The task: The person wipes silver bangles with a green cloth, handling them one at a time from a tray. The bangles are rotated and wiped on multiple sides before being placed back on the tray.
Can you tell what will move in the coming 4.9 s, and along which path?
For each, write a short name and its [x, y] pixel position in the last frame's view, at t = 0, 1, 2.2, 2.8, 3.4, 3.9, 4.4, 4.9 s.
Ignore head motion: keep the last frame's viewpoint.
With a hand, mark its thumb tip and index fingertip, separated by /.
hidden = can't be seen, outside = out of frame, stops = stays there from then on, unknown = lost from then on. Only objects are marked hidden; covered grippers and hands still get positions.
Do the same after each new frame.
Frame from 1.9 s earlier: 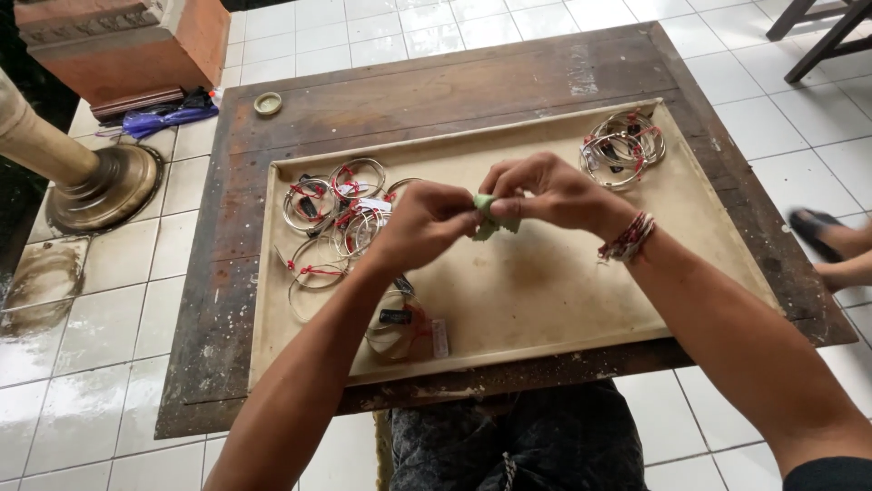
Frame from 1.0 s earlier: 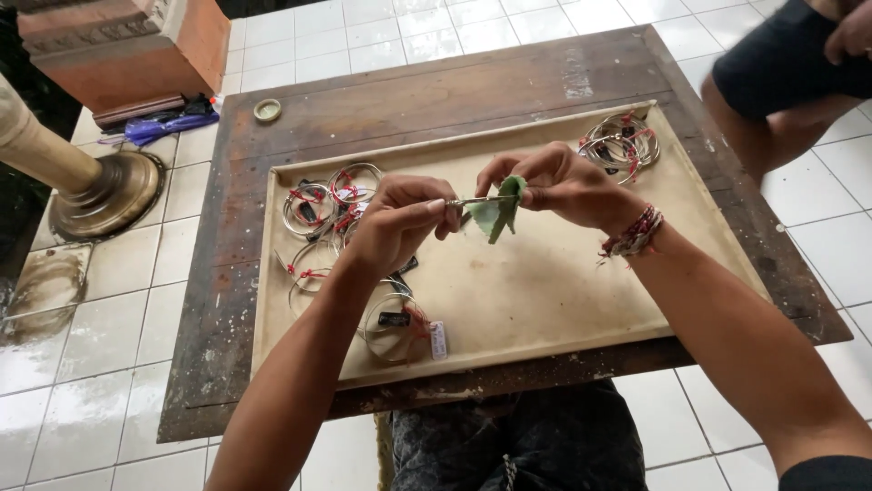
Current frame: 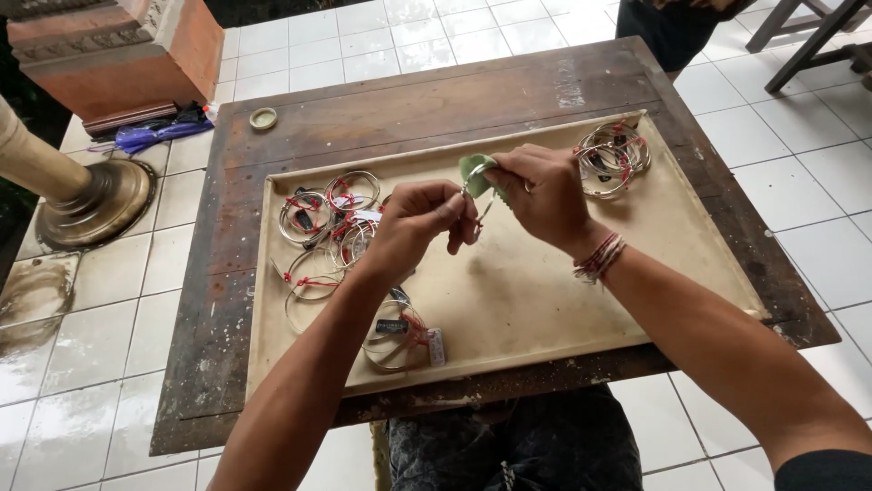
green polishing cloth: [478, 173] [476, 170] [485, 160] [462, 191] [464, 192] [466, 188] [474, 187] [473, 179]
silver bangle with black tag: [478, 198] [485, 192] [491, 183] [470, 213] [473, 209] [476, 209] [478, 201] [483, 194]
left hand: [467, 197]/[478, 215] [483, 208]/[496, 199] [480, 207]/[496, 211] [478, 213]/[480, 233] [479, 211]/[483, 229] [482, 208]/[490, 228] [477, 207]/[485, 223] [478, 214]/[489, 222]
right hand: [483, 167]/[487, 168] [491, 163]/[483, 161] [498, 151]/[494, 149] [471, 191]/[462, 191] [474, 187]/[465, 189] [480, 179]/[470, 175] [482, 181]/[474, 180] [487, 181]/[478, 172]

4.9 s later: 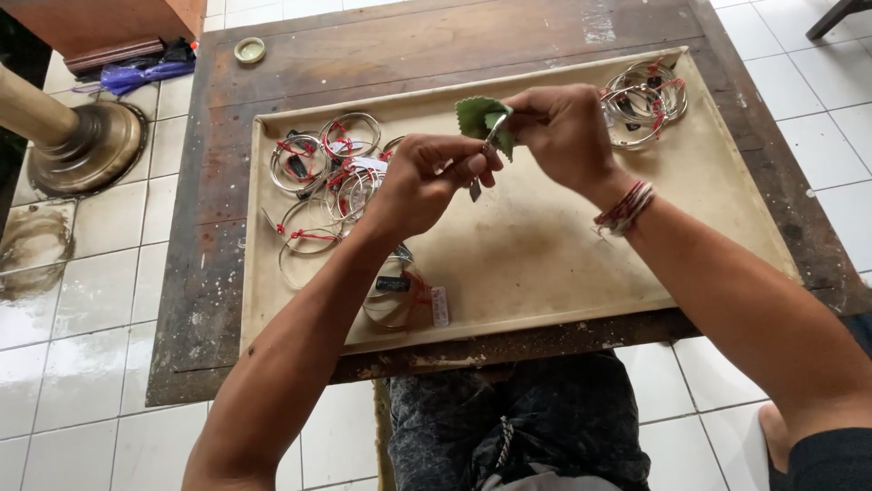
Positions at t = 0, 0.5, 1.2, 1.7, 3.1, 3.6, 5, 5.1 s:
green polishing cloth: [484, 121] [479, 141] [514, 152] [512, 146] [662, 76] [727, 20] [570, 36] [551, 42]
silver bangle with black tag: [493, 140] [483, 157] [491, 147] [494, 147] [625, 120] [625, 120] hidden hidden
silver bangle with red string and white tag: [403, 158] [403, 158] [403, 158] [403, 158] [403, 158] [403, 158] [468, 109] [477, 118]
left hand: [488, 161]/[500, 169] [486, 153]/[490, 175] [463, 145]/[480, 154] [465, 143]/[480, 149] [398, 93]/[401, 82] [391, 94]/[392, 87] [448, 131]/[459, 129] [456, 133]/[461, 137]
right hand: [500, 123]/[489, 112] [483, 126]/[476, 137] [529, 143]/[525, 148] [521, 125]/[516, 137] [666, 56]/[673, 66] outside/[749, 3] [587, 36]/[577, 44] [568, 48]/[563, 58]

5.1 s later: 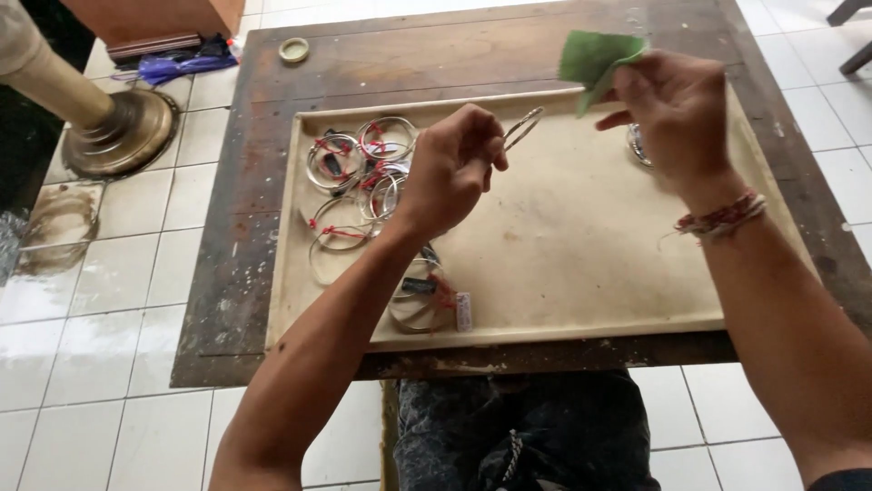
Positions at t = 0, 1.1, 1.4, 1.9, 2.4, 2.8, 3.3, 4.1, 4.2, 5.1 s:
green polishing cloth: [595, 63] [547, 182] [546, 189] [549, 181] [547, 181] [548, 181] [559, 161] [543, 183] [537, 194] [552, 162]
silver bangle with red string and white tag: [519, 131] [535, 165] [536, 173] [536, 163] [537, 165] [538, 165] [544, 150] [542, 166] [547, 169] [546, 154]
left hand: [495, 144]/[501, 148] [525, 168]/[528, 181] [521, 176]/[528, 190] [525, 167]/[528, 174] [525, 175]/[530, 182] [525, 177]/[530, 184] [521, 160]/[532, 167] [512, 181]/[527, 189] [506, 184]/[522, 193] [516, 161]/[532, 171]
right hand: [612, 70]/[605, 78] [553, 171]/[550, 177] [537, 178]/[536, 185] [552, 170]/[550, 177] [551, 175]/[551, 183] [551, 175]/[547, 177] [567, 146]/[559, 144] [543, 176]/[548, 178] [528, 181]/[534, 186] [556, 149]/[553, 155]

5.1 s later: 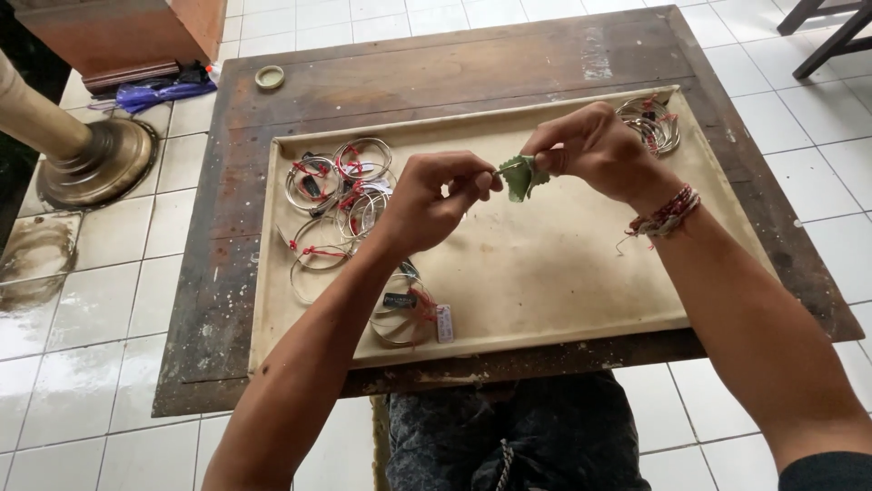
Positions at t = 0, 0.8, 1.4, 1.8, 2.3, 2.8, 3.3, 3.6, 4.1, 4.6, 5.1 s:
green polishing cloth: [520, 176] [480, 166] [483, 147] [487, 148] [487, 150] [493, 158] [488, 170] [507, 183] [526, 185] [518, 200] [514, 208]
silver bangle with red string and white tag: [512, 169] [496, 189] [495, 165] [495, 167] [494, 167] [482, 149] [484, 158] [485, 176] [505, 180] [511, 187] [511, 193]
left hand: [486, 176]/[502, 186] [481, 173]/[492, 203] [486, 169]/[497, 196] [485, 170]/[496, 194] [487, 170]/[495, 184] [458, 160]/[478, 156] [455, 164]/[477, 162] [467, 164]/[481, 158] [478, 170]/[488, 183] [490, 183]/[494, 200] [502, 195]/[503, 213]
right hand: [524, 163]/[521, 169] [492, 154]/[484, 161] [500, 138]/[490, 137] [501, 134]/[490, 132] [500, 136]/[490, 134] [493, 143]/[494, 137] [492, 156]/[488, 154] [518, 170]/[507, 170] [540, 166]/[528, 176] [516, 185]/[515, 192] [500, 201]/[503, 207]

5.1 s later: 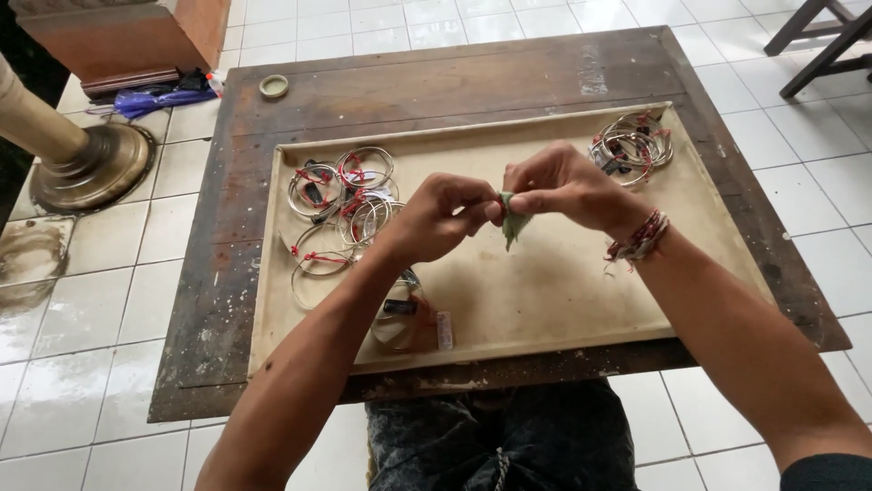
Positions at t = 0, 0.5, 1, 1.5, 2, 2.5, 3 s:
silver bangle with red string and white tag: [510, 203] [510, 195] [511, 196] [505, 205] [491, 193] stops
left hand: [500, 205]/[501, 222] [489, 196]/[492, 213] [490, 199]/[494, 215] [494, 206]/[497, 220] [472, 182]/[479, 198] [483, 191]/[487, 205] [482, 188]/[484, 197]
right hand: [499, 210]/[502, 216] [510, 200]/[513, 208] [518, 200]/[512, 204] [499, 210]/[497, 217] [529, 178]/[509, 194] [506, 208]/[500, 211] [508, 200]/[499, 200]

